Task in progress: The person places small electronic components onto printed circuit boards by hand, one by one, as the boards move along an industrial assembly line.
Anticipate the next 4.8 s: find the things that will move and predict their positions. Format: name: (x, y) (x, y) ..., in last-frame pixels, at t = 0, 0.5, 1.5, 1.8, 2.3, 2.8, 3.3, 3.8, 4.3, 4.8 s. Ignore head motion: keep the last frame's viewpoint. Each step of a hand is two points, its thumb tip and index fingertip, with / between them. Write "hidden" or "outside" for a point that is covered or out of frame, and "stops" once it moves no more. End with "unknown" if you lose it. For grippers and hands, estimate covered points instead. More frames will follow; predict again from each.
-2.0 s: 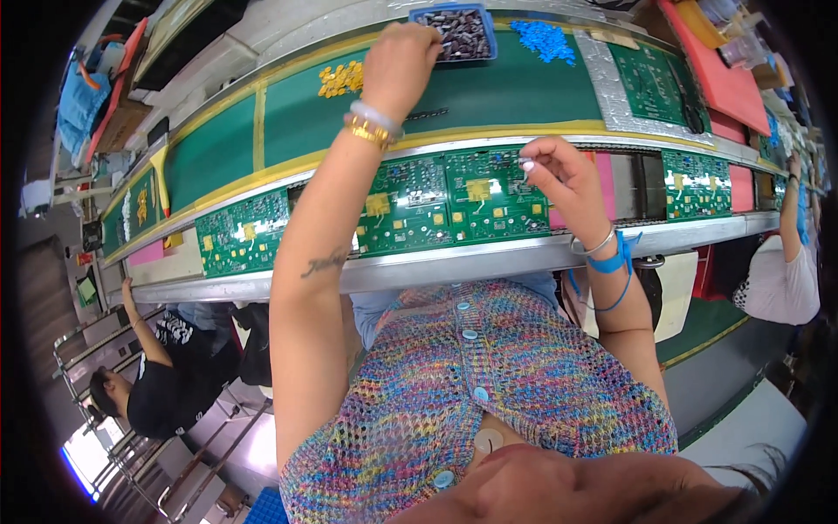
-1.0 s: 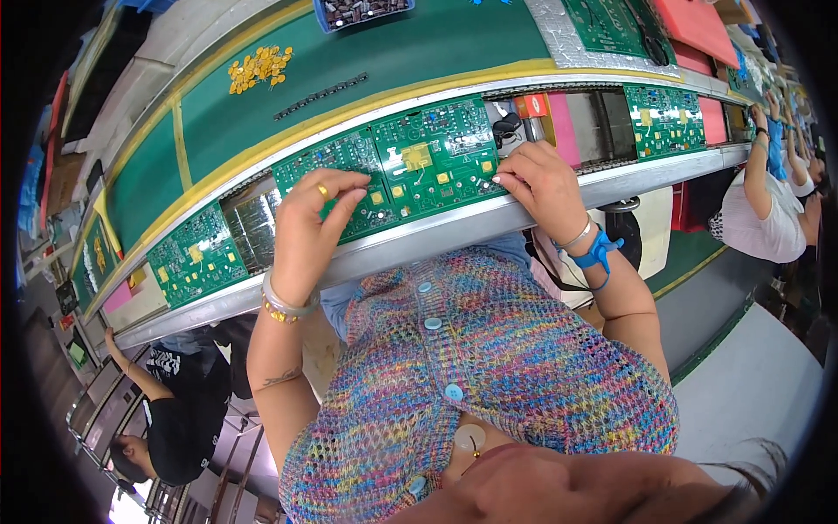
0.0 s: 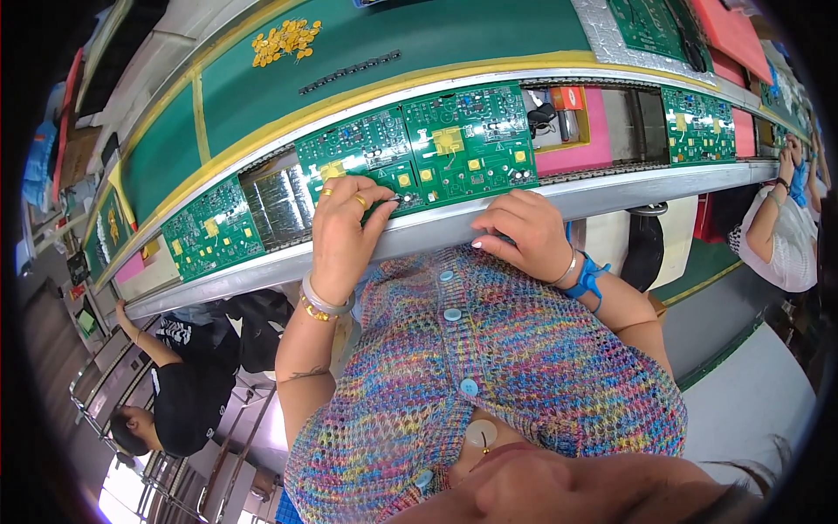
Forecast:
green circuit board panel: (412, 151) (412, 151) (576, 133) (604, 130) (619, 126) stops
green circuit board panel: (209, 229) (209, 229) (209, 229) (230, 217) (301, 186) (390, 161) stops
small black chip: hidden hidden hidden hidden hidden (409, 56) (456, 95) (462, 109) hidden hidden
small black chip: hidden hidden hidden hidden (322, 85) (313, 89) (314, 89) (316, 122) (328, 153) (340, 144)
left hand: (392, 208)/(388, 197) (396, 212)/(397, 196) (295, 154)/(266, 151) (203, 229)/(186, 241) (290, 217)/(251, 202) (317, 97)/(313, 85) (313, 93)/(309, 86) (318, 131)/(310, 120) (328, 162)/(322, 150) (340, 153)/(337, 143)
right hand: (478, 246)/(484, 227) (475, 235)/(481, 224) (484, 199)/(477, 162) (518, 186)/(511, 153) (441, 59)/(435, 51) (419, 56)/(418, 50) (462, 98)/(462, 90) (473, 116)/(470, 108) (528, 4)/outside outside

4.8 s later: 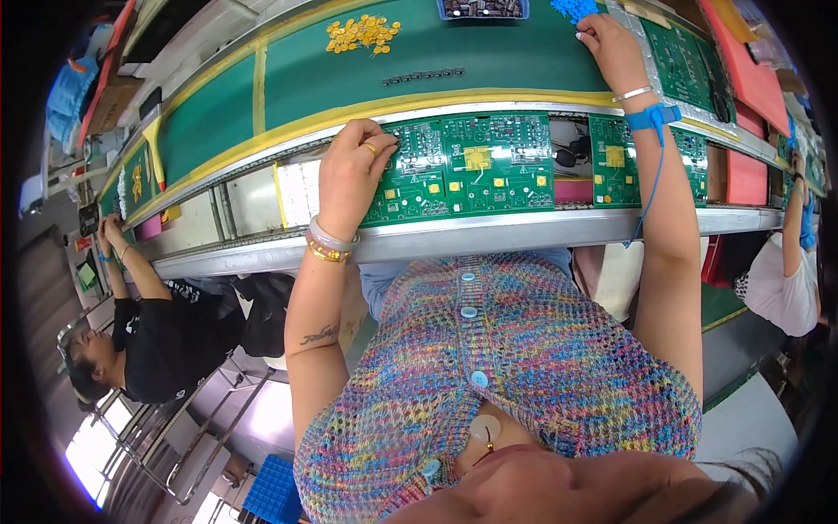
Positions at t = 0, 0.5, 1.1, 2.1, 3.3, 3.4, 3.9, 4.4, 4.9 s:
blue disc capacitor: hidden (587, 26) (558, 83) (508, 125) (491, 123) (491, 123) (491, 123) (491, 123) hidden
left hand: (393, 150)/(391, 140) (394, 149)/(392, 141) (394, 156)/(397, 144) (386, 115)/(387, 103) (450, 214)/(441, 215) (447, 214)/(438, 217) (442, 214)/(433, 218) (443, 213)/(434, 217) (449, 211)/(441, 219)
right hand: (582, 34)/(585, 29) (589, 30)/(593, 27) (561, 89)/(566, 84) (512, 127)/(521, 131) (574, 24)/(580, 27) (562, 37)/(567, 39) (547, 89)/(553, 88) (544, 93)/(546, 90) (543, 97)/(546, 90)

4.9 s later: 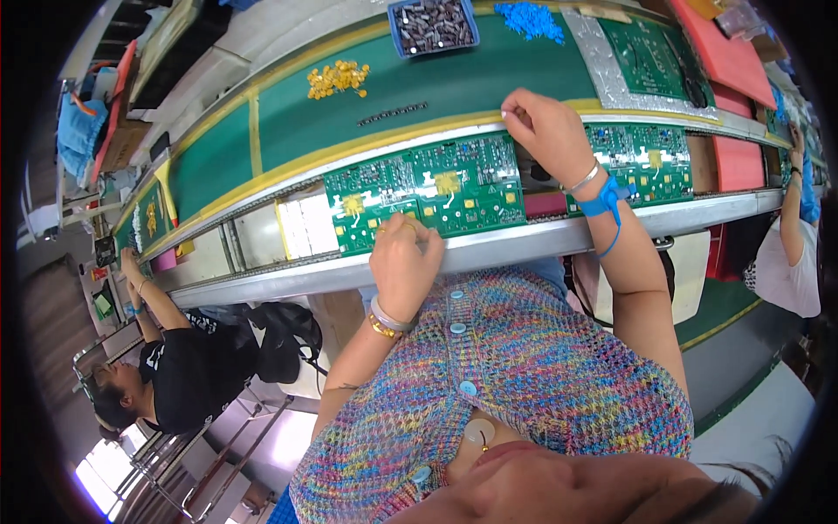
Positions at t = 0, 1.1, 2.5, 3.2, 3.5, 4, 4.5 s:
blue disc capacitor: (504, 111) (502, 120) (420, 147) (395, 165) (397, 165) hidden hidden
yellow disc capacitor: (363, 93) (363, 96) (278, 171) (277, 178) (273, 178) hidden hidden
left hand: (433, 236)/(425, 243) (360, 97)/(355, 90) (275, 171)/(274, 163) (278, 173)/(278, 167) (281, 175)/(280, 168) (282, 173)/(287, 169) (282, 167)/(285, 167)
right hand: (509, 116)/(511, 109) (508, 129)/(508, 120) (420, 151)/(430, 150) (398, 166)/(410, 167) (398, 165)/(413, 167) (376, 152)/(384, 142) (375, 161)/(385, 154)

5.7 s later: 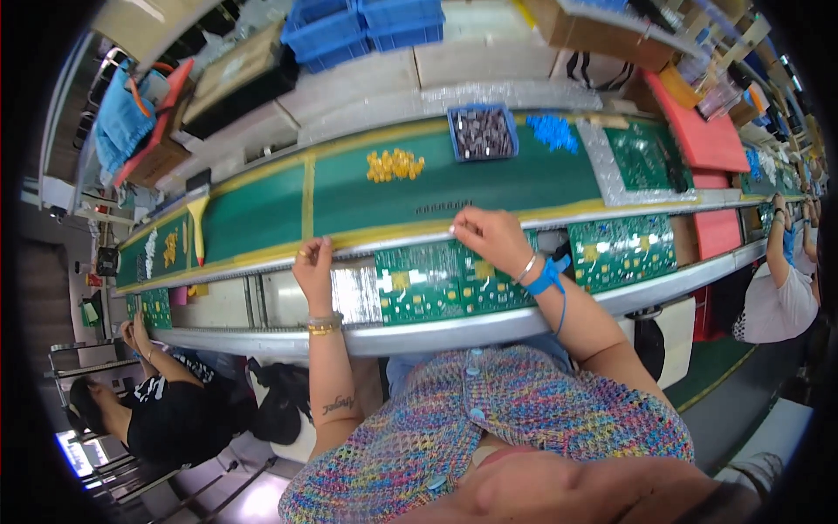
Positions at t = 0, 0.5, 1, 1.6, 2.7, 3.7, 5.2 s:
left hand: (327, 239)/(326, 242) (332, 251)/(327, 249) (413, 232)/(410, 228) (426, 228)/(422, 229) (386, 321)/(379, 323) (388, 321)/(381, 325) (413, 194)/(408, 193)
right hand: (455, 230)/(460, 228) (441, 242)/(444, 237) (469, 211)/(470, 210) (467, 209)/(466, 209) (452, 225)/(454, 224) (449, 228)/(452, 226) (407, 401)/(352, 393)

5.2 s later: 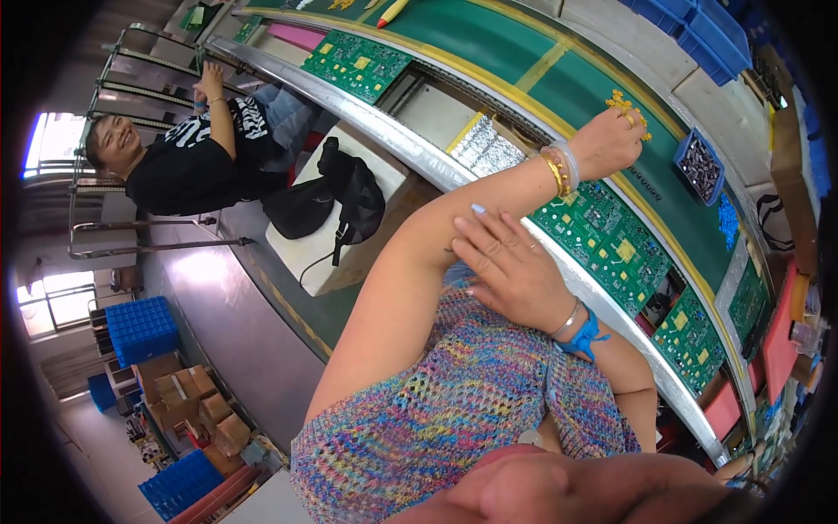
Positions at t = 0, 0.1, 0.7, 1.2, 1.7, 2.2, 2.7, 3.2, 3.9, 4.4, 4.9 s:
dark cylindrical capacitor: hidden hidden hidden hidden hidden hidden hidden (671, 218) (621, 286) (587, 261) (578, 248)
left hand: (628, 154)/(624, 149) (630, 153)/(626, 148) (665, 274)/(663, 265) (611, 223)/(624, 221) (689, 159)/(713, 158) (694, 155)/(692, 153) (695, 160)/(696, 157) (667, 218)/(673, 212) (618, 274)/(628, 282) (585, 259)/(593, 256) (575, 247)/(585, 241)
right hand: (481, 294)/(459, 242) (473, 296)/(452, 248) (469, 273)/(464, 235) (631, 272)/(636, 250) (697, 175)/(701, 170) (694, 179)/(695, 177) (635, 313)/(641, 307) (626, 314)/(632, 306) (625, 296)/(637, 280) (631, 314)/(636, 307) (628, 318)/(631, 309)

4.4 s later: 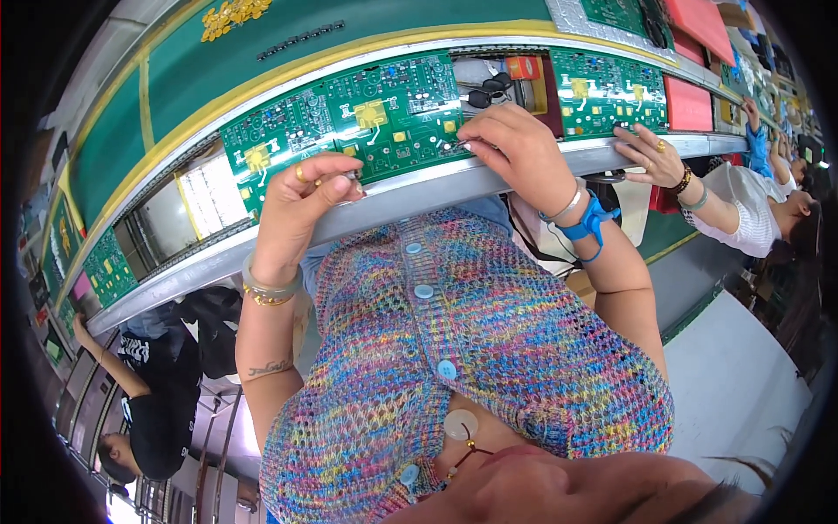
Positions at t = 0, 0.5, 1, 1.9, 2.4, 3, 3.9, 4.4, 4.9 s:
green circuit board panel: (335, 128) (335, 128) (335, 128) (335, 128) (335, 128) (335, 128) (335, 128) (451, 99) (606, 95)
dark cylindrical capacitor: (354, 178) (338, 172) (339, 157) (324, 182) (332, 179) hidden hidden hidden hidden
left hand: (347, 182)/(356, 163) (333, 177)/(338, 157) (333, 168)/(337, 149) (321, 192)/(317, 175) (328, 189)/(325, 174) (270, 187)/(258, 169) (262, 190)/(250, 184) (361, 154)/(350, 154) (137, 186)/(115, 201)
right hand: (475, 147)/(470, 135) (478, 150)/(469, 141) (481, 153)/(467, 145) outside outside (361, 160)/(356, 151) (367, 170)/(355, 164) (369, 184)/(357, 176) (541, 117)/(539, 111)

